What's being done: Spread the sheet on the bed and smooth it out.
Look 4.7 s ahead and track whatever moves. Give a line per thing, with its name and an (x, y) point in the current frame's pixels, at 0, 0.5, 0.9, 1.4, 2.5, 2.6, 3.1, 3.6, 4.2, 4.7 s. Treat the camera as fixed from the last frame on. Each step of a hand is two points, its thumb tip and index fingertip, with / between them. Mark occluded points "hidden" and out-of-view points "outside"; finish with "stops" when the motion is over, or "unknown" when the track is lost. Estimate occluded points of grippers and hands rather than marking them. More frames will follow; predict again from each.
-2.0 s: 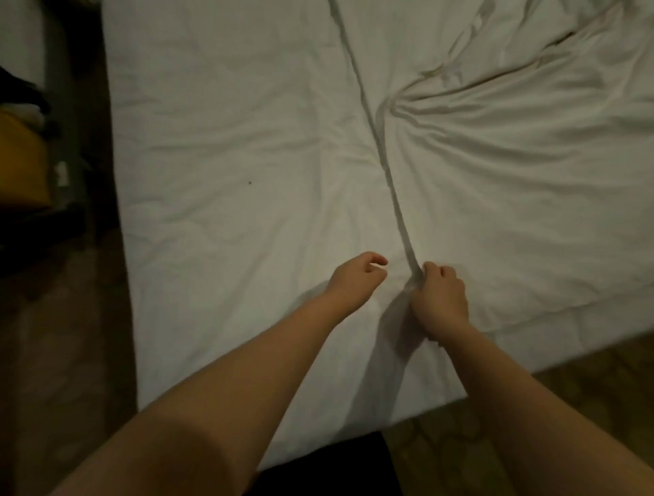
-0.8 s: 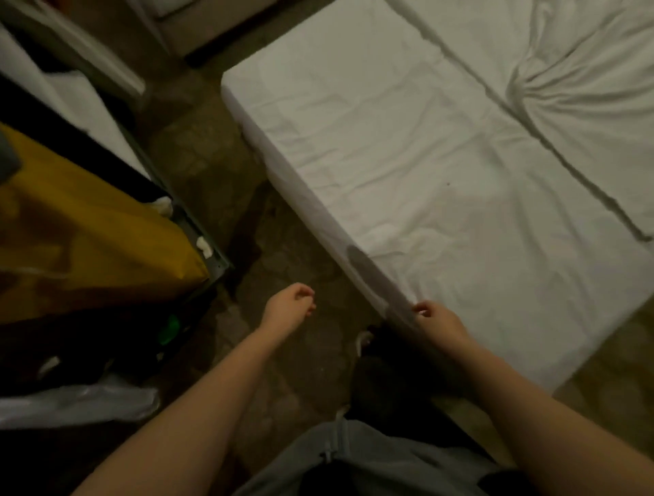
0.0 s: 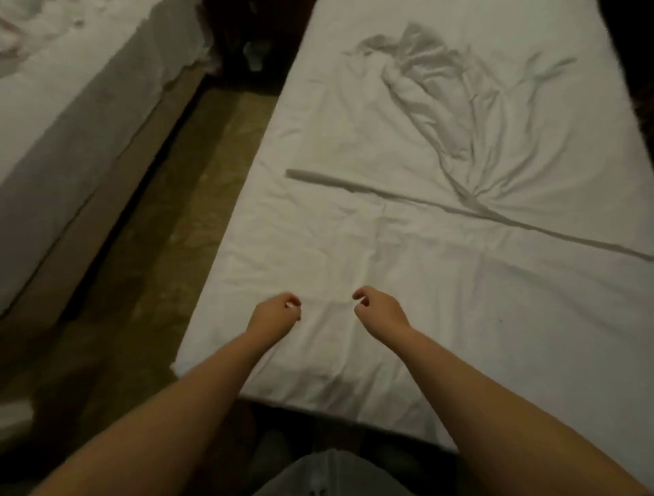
white folded bed sheet: (460, 138) (460, 138) (460, 138) (445, 113) (420, 112) (419, 108) (401, 108) (409, 112) (405, 113) (400, 120)
left hand: (294, 308)/(299, 306) (324, 189)/(319, 179) (313, 163)/(310, 155) (313, 172)/(308, 158) (314, 172)/(309, 157) (314, 171)/(309, 155) (315, 171)/(310, 155) (316, 129)/(310, 125) (312, 136)/(315, 142) (314, 130)/(305, 124)
right hand: (361, 301)/(352, 294) (374, 210)/(375, 203) (368, 160)/(370, 151) (405, 114)/(411, 100) (361, 121)/(364, 111) (367, 107)/(367, 110) (334, 150)/(338, 137) (342, 186)/(345, 172) stops

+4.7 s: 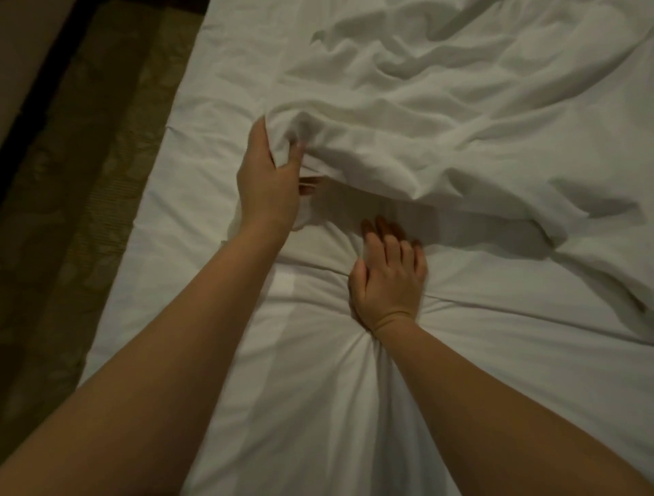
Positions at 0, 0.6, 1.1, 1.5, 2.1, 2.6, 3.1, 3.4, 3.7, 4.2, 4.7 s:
white folded bed sheet: (511, 102) (526, 145) (540, 109) (526, 134) (571, 140) (580, 155) (589, 152) (603, 149) (606, 152) (580, 144) (532, 112)
left hand: (297, 132)/(271, 111) (266, 192)/(267, 180) (236, 199)/(241, 193) (224, 214)/(227, 204) (295, 207)/(298, 212) (287, 205)/(294, 210) (278, 206)/(285, 209) (276, 205)/(283, 207) (269, 225)/(292, 220) (272, 207)/(283, 210) (281, 228)/(284, 223)
right hand: (360, 257)/(367, 224) (364, 253)/(382, 228) (475, 190)/(460, 183) (496, 227)/(488, 216) (552, 193)/(535, 184) (579, 224)/(557, 209) (584, 252)/(580, 249) (628, 243)/(613, 235) (641, 276)/(625, 261) (623, 295)/(648, 320) (405, 208)/(410, 185)

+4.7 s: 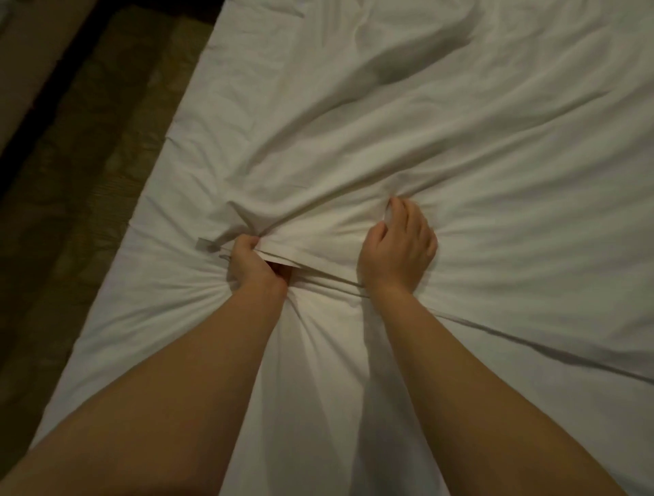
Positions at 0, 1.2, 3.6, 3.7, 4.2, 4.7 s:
white folded bed sheet: (480, 153) (443, 103) (476, 145) (476, 144) (466, 98) (474, 78)
left hand: (265, 237)/(268, 233) (255, 135)/(251, 149) outside/(319, 5) outside/(318, 14) (325, 8)/(322, 25) outside
right hand: (381, 226)/(388, 205) (365, 167)/(380, 137) (371, 153)/(387, 121) (372, 152)/(387, 120) (392, 51)/(399, 62) (394, 55)/(399, 63)

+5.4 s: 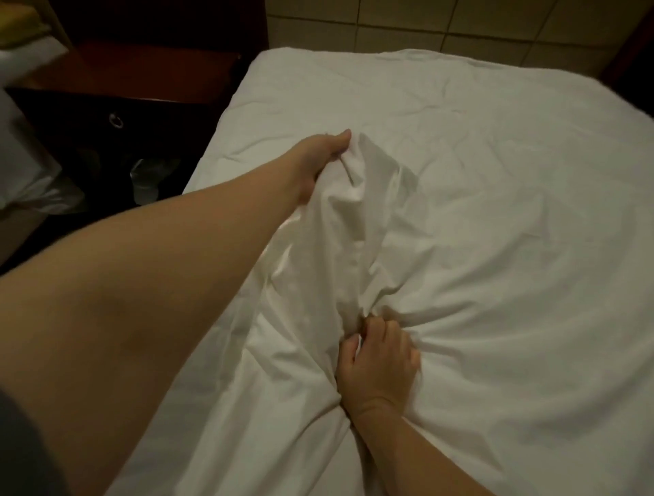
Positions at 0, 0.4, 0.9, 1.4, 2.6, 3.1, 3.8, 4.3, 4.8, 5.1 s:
white folded bed sheet: (490, 348) (490, 348) (488, 353) (484, 346) (478, 350) (464, 351) (485, 406) outside hidden hidden
left hand: (350, 139)/(364, 158) (310, 140)/(314, 156) (267, 175)/(288, 160) (304, 151)/(303, 158) (270, 174)/(282, 201) (254, 219)/(263, 246) (229, 392)/(232, 410) outside outside unknown
right hand: (356, 338)/(365, 338) (357, 339)/(364, 341) (356, 338)/(363, 340) (356, 337)/(363, 339) (356, 340)/(362, 344) (356, 340)/(363, 340) (348, 339)/(360, 324) outside outside unknown

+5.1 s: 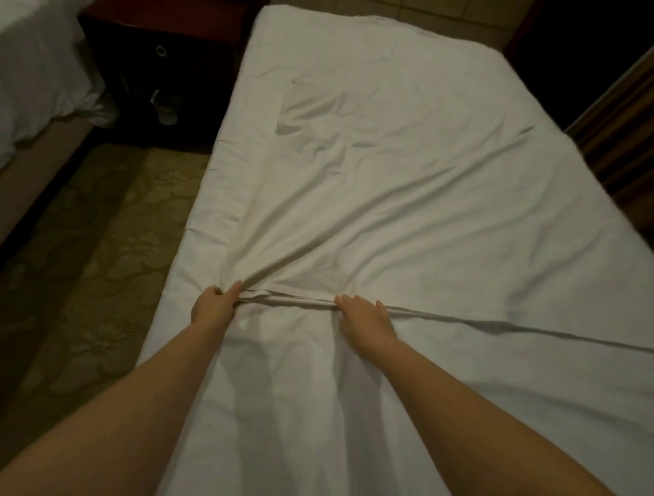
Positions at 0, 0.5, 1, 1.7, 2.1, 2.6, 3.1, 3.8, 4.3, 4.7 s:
white folded bed sheet: (424, 205) (366, 183) (366, 183) (536, 237) (590, 234) (634, 218) (568, 202) (558, 179) (640, 158) outside
left hand: (242, 281)/(236, 298) (407, 368)/(384, 330) (572, 360)/(547, 339) (558, 360)/(523, 346) (593, 362)/(567, 345) outside (629, 235)/(602, 227) (618, 247)/(605, 248) outside outside
right hand: (346, 311)/(336, 293) (544, 385)/(539, 348) outside outside outside outside (623, 212)/(603, 203) (563, 171)/(549, 180) (615, 162)/(593, 161) outside

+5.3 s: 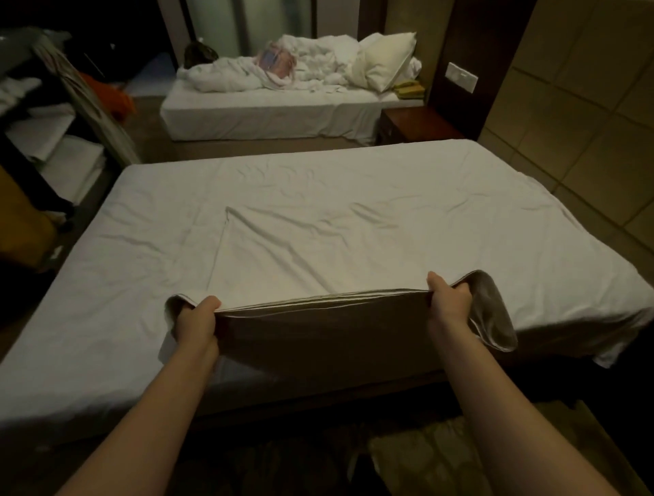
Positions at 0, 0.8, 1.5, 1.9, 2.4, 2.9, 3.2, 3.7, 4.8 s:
white folded bed sheet: (327, 286) (312, 250) (319, 252) (323, 252) (325, 251) (324, 254) (318, 248) (312, 242) (286, 231)
left hand: (220, 302)/(214, 293) (262, 204)/(260, 204) (298, 209)/(292, 211) (303, 202)/(298, 207) (300, 212)/(298, 215) (300, 211)/(298, 215) (302, 206)/(298, 211) (271, 216)/(266, 210) (230, 201)/(232, 206)
right hand: (429, 273)/(442, 277) (354, 201)/(366, 207) (365, 207)/(365, 204) (384, 202)/(397, 210) (386, 205)/(390, 207) (390, 209)/(390, 213) (370, 202)/(374, 198) (287, 212)/(287, 205) (282, 218)/(285, 216)

